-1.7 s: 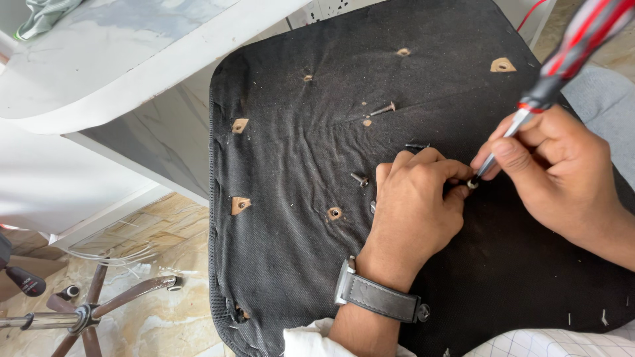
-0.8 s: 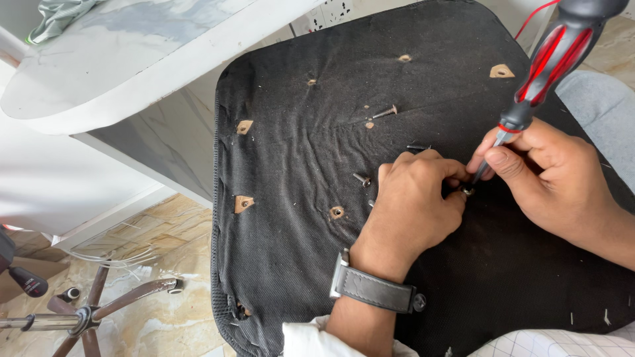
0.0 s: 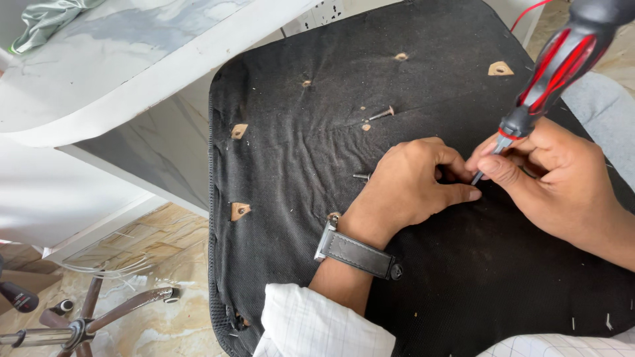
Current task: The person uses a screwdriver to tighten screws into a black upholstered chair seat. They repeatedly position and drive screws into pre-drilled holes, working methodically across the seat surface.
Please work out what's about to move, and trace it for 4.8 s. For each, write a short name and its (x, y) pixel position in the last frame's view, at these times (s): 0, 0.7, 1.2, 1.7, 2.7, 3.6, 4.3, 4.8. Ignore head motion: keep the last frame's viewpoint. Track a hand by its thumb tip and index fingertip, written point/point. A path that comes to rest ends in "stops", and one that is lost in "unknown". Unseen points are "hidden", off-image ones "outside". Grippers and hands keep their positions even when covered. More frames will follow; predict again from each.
red and black screwdriver: (532, 103) (517, 100) (521, 91) (526, 91) (525, 94) (518, 104) (500, 94) (502, 88)
left hand: (479, 198)/(466, 176) (478, 196)/(466, 174) (474, 188)/(467, 174) (473, 180)/(465, 169) (478, 186)/(466, 170) stops
right hand: (484, 163)/(484, 156) (483, 161)/(473, 161) (490, 154)/(475, 152) (490, 153)/(476, 145) (488, 154)/(478, 146) (479, 156)/(471, 153) (477, 153)/(463, 153) (484, 152)/(467, 147)

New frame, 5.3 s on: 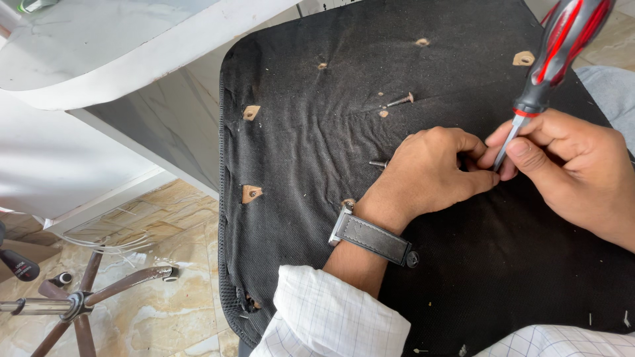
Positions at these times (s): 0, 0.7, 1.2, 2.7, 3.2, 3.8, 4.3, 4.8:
red and black screwdriver: (544, 79) (557, 89) (552, 93) (549, 92) (547, 92) (560, 97) (560, 93) (550, 92)
right hand: (509, 145)/(493, 145) (503, 153)/(494, 152) (505, 158)/(490, 150) (510, 155)/(492, 153) (503, 157)/(495, 158) (502, 156)/(500, 152) (504, 158)/(498, 153) (506, 159)/(494, 152)

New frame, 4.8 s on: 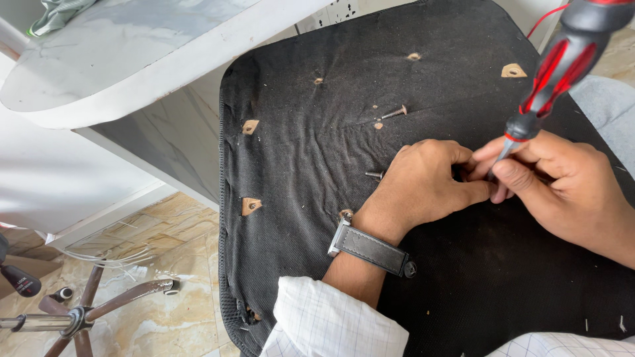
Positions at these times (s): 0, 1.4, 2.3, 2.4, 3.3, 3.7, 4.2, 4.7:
red and black screwdriver: (537, 104) (539, 101) (550, 108) (547, 104) (540, 101) (525, 99) (526, 98) (536, 102)
right hand: (498, 169)/(485, 162) (504, 154)/(485, 158) (494, 164)/(491, 160) (497, 164)/(491, 165) (514, 157)/(488, 162) (500, 162)/(482, 162) (505, 159)/(483, 155) (496, 162)/(491, 159)

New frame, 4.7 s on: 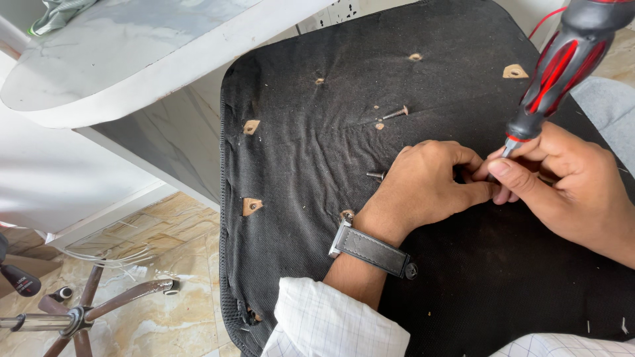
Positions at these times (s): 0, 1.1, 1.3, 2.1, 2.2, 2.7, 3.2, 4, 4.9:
red and black screwdriver: (538, 104) (544, 105) (556, 114) (549, 110) (548, 108) (537, 104) (532, 104) (527, 100) (538, 102)

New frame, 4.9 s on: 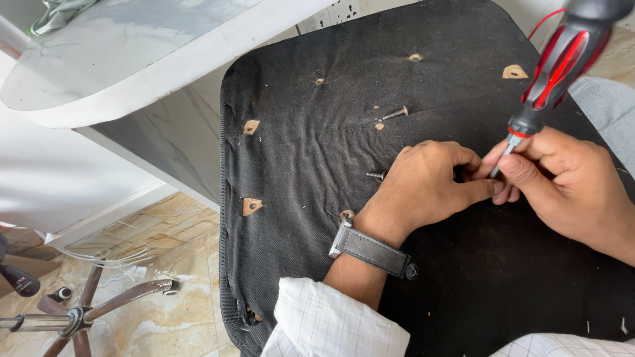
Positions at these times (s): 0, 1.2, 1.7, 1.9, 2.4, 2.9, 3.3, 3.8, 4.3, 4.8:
red and black screwdriver: (540, 101) (546, 106) (541, 109) (532, 101) (520, 99) (521, 105) (531, 99) (548, 110) (533, 106) (536, 110)
right hand: (502, 158)/(489, 164) (502, 164)/(482, 163) (491, 167)/(490, 161) (500, 166)/(481, 160) (499, 161)/(479, 160) (496, 168)/(488, 164) (497, 166)/(490, 163) (492, 170)/(486, 172) stops

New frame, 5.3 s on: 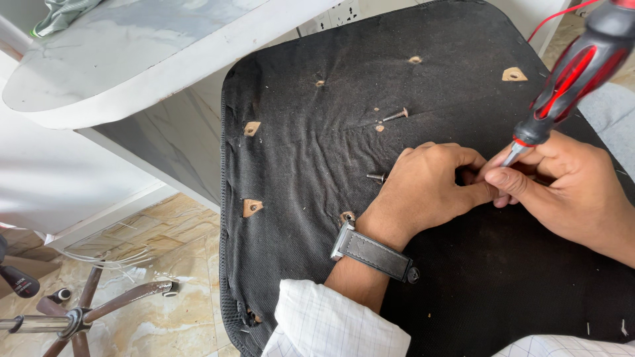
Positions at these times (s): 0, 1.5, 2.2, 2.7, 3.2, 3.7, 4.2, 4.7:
red and black screwdriver: (548, 111) (528, 105) (551, 111) (546, 112) (545, 106) (524, 98) (532, 102) (526, 100)
left hand: (494, 189)/(482, 176) (496, 187)/(482, 175) (499, 193)/(474, 188) (500, 192)/(476, 185) (503, 193)/(478, 187) (503, 195)/(472, 188) stops

